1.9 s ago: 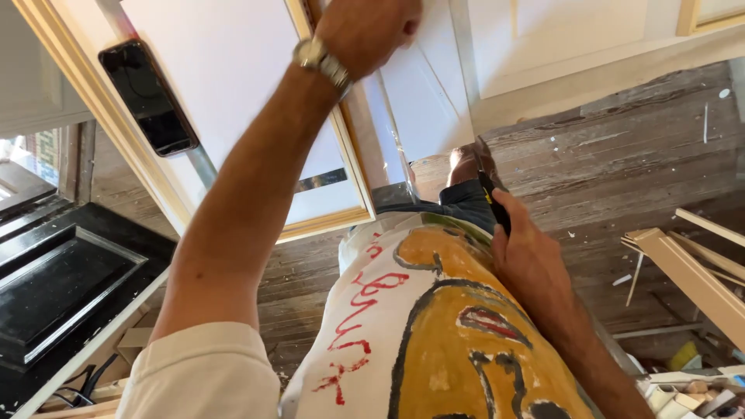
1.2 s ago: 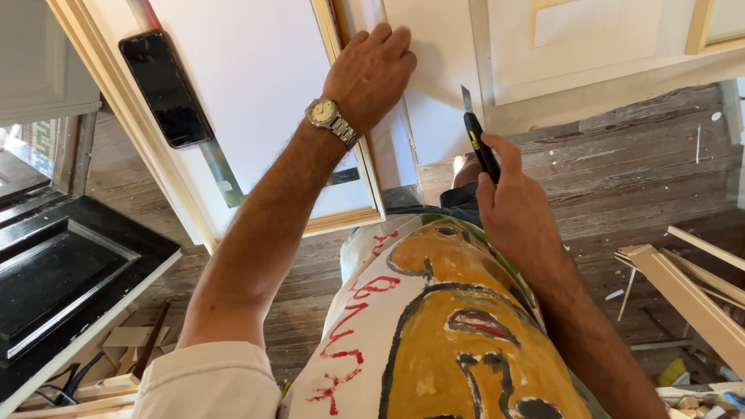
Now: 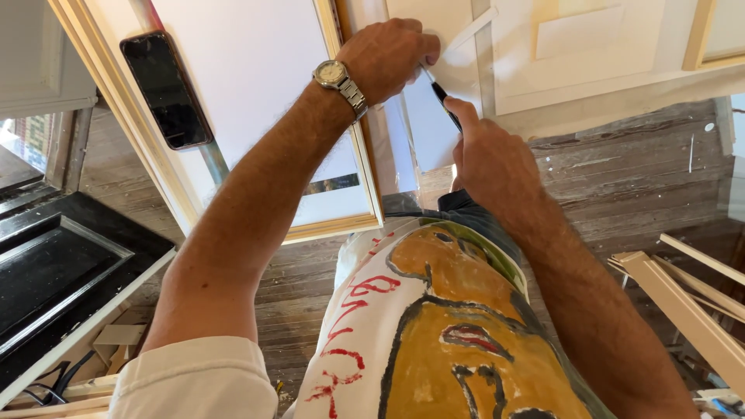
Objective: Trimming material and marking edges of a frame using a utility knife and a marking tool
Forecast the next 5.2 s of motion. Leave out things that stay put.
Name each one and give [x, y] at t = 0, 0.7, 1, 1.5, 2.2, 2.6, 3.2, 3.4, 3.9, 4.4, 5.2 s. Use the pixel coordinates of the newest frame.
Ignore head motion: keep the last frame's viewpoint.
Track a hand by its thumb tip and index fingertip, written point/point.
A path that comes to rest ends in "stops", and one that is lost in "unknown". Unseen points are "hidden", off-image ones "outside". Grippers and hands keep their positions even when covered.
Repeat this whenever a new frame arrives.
black and yellow utility knife: [447, 104] [453, 117] [452, 117] [451, 106] [447, 108] [516, 121] [493, 67] [517, 63] [548, 63] [520, 83] [526, 109]
wider white mat board strip: [461, 37] [462, 39] [462, 38] [464, 38] [464, 39] [443, 34] [408, 27] [463, 43] [479, 96] [457, 127] [476, 60]
left hand: [412, 72]/[424, 59] [412, 74]/[423, 66] [410, 76]/[423, 65] [412, 73]/[424, 65] [413, 63]/[423, 61] [398, 79]/[417, 64] [379, 83]/[392, 74] [433, 89]/[431, 93] [462, 126]/[455, 124] [456, 84]/[452, 88] [467, 57]/[480, 54]
right hand: [463, 144]/[452, 105] [472, 152]/[460, 116] [466, 152]/[458, 115] [475, 143]/[459, 112] [474, 150]/[457, 116] [495, 151]/[502, 151] [457, 108]/[472, 106] [467, 105]/[489, 99] [473, 102]/[511, 92] [460, 129]/[493, 124] [502, 140]/[507, 129]

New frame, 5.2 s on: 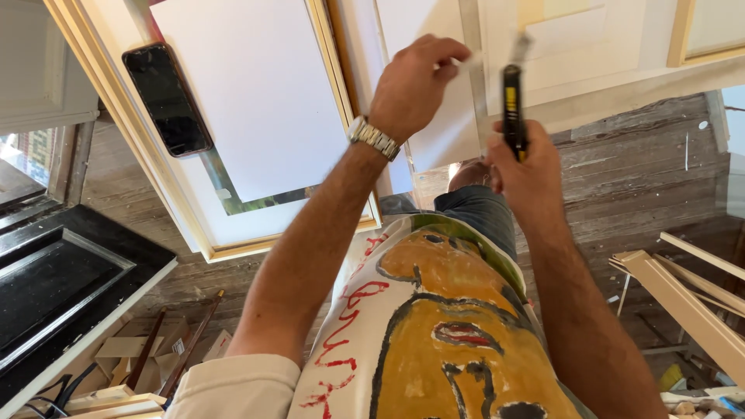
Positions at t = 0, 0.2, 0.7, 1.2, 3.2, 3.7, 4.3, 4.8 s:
black and yellow utility knife: [513, 109] [575, 110] [514, 160] [453, 134] [468, 150] [477, 174] [492, 203] [455, 122]
wider white mat board strip: [463, 64] [455, 75] [437, 100] [433, 88] [443, 96] [441, 102] [438, 110] [424, 87]
left hand: [454, 62]/[467, 58] [480, 117]/[478, 115] [421, 70]/[426, 64] [415, 80]/[417, 73] [408, 63]/[401, 63] unknown
right hand: [491, 141]/[496, 130] [543, 138]/[545, 128] [509, 189]/[520, 158] [464, 161]/[455, 129] [477, 176]/[466, 148] [492, 204]/[480, 181] [499, 232]/[504, 210] [439, 152]/[469, 138]

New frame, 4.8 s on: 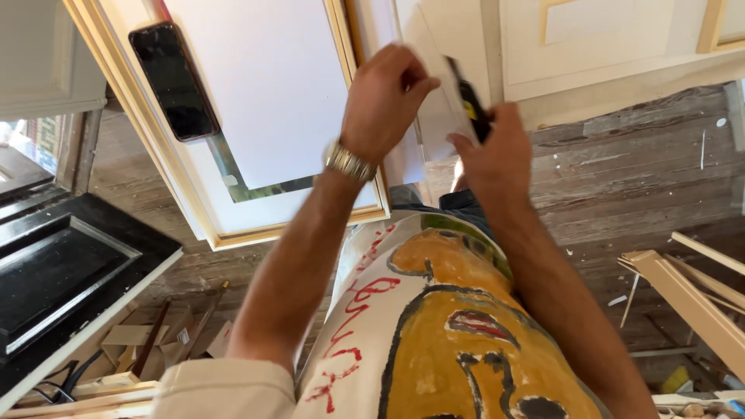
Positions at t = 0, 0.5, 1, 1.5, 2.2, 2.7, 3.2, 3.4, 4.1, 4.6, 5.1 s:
black and yellow utility knife: [471, 107] [591, 112] [682, 149] [553, 147] [508, 147] [511, 136] [535, 159] [522, 145] [440, 105] stops
wider white mat board strip: [440, 70] [561, 84] [657, 119] [511, 109] [450, 123] [442, 126] [420, 54] [438, 54] stops
thin white mat board sliver: hidden hidden hidden hidden [474, 166] [464, 142] [498, 163] [481, 149] [492, 152] outside outside
left hand: [437, 82]/[416, 86] [451, 136]/[455, 115] [439, 82]/[466, 56] [478, 136]/[479, 116] [445, 114]/[448, 114] [440, 121]/[447, 120] [420, 70]/[411, 59] [462, 120]/[461, 114] [444, 136]/[451, 137] [717, 56]/[721, 59] outside
right hand: [454, 138]/[485, 124] [533, 135]/[544, 129] [610, 155]/[628, 155] [513, 170]/[520, 157] [477, 174]/[479, 162] [478, 157]/[484, 153] [498, 171]/[501, 174] [483, 161]/[491, 158] [506, 163]/[508, 149] outside outside

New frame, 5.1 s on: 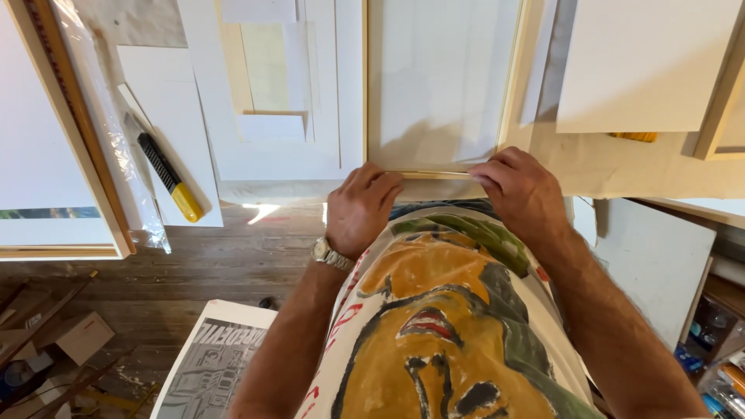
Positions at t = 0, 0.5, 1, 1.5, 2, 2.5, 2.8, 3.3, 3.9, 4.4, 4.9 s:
black and yellow utility knife: [165, 171] [165, 171] [165, 171] [158, 169] [220, 180] [508, 172] [520, 179] [509, 198] [517, 211] [572, 188] [585, 168]
thin white mat board sliver: [435, 173] [444, 172] [508, 184] [501, 174] [499, 200] [471, 190] [455, 184] [432, 175] [442, 172] [451, 151] [461, 130]
left hand: [401, 183]/[399, 181] [407, 174]/[411, 179] [333, 171]/[334, 167] [179, 187]/[145, 180] [219, 176]/[221, 179] [402, 200]/[398, 196] [390, 195]/[390, 185] [413, 178]/[411, 179] [426, 178]/[421, 174] [433, 151]/[439, 160] [440, 144]/[453, 149]
right hand: [479, 175]/[475, 173] [477, 175]/[474, 171] [495, 177]/[493, 174] [500, 172]/[499, 169] [474, 194]/[474, 178] [505, 187]/[512, 164] [523, 187]/[524, 169] [506, 212]/[508, 191] [515, 228]/[514, 206] [574, 192]/[580, 179] [595, 165]/[590, 159]

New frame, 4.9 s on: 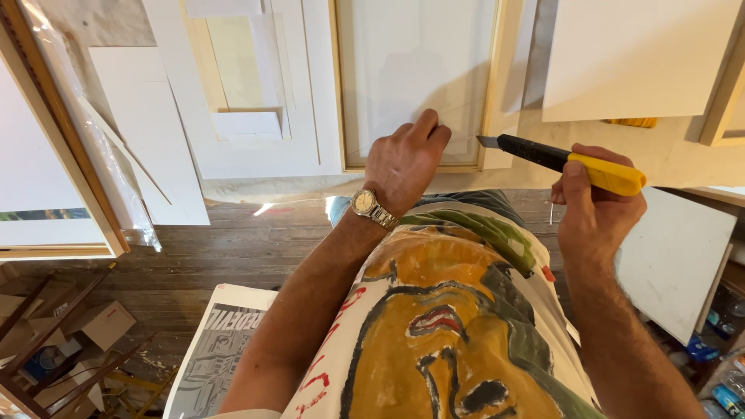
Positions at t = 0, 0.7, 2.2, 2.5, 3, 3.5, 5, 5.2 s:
black and yellow utility knife: [566, 163] [558, 157] [366, 246] [363, 259] [363, 241] [384, 233] [384, 256] [393, 253]
thin white mat board sliver: [441, 123] [459, 145] [341, 207] [334, 193] [339, 189] [349, 189] [368, 219] [370, 221]
left hand: [421, 138]/[433, 143] [432, 141]/[442, 141] [332, 203]/[341, 195] [322, 179]/[323, 171] [324, 186]/[324, 156] [327, 190]/[336, 171] [360, 224]/[370, 194] [362, 225]/[369, 215]
right hand: [577, 160]/[573, 153] [574, 155]/[566, 148] [361, 202]/[374, 192] [356, 208]/[364, 191] [353, 211]/[368, 187] [366, 205]/[381, 186] [382, 217]/[385, 214] [386, 219]/[390, 217]

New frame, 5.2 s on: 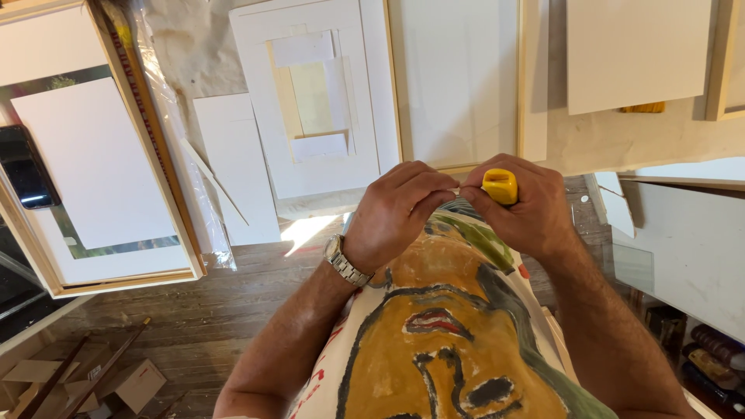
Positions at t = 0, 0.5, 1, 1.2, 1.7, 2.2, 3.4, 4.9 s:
black and yellow utility knife: [499, 187] [512, 178] [515, 178] [523, 177] [619, 146] [626, 129] [585, 146] [577, 145]
thin white mat board sliver: [455, 190] [457, 189] [460, 188] [463, 188] [481, 163] hidden [501, 162] [506, 160]
left hand: [451, 191]/[457, 181] [446, 186]/[453, 182] [452, 183]/[455, 177] [453, 182]/[455, 176] [464, 163]/[459, 172] [475, 165]/[477, 171] [484, 162]/[483, 171] [489, 147]/[490, 159]
right hand: [467, 189]/[470, 187] [475, 186]/[475, 186] [477, 182]/[483, 178] [484, 180]/[491, 178] [589, 141]/[582, 150] [645, 118]/[607, 124] [587, 141]/[573, 141] [579, 140]/[567, 141]

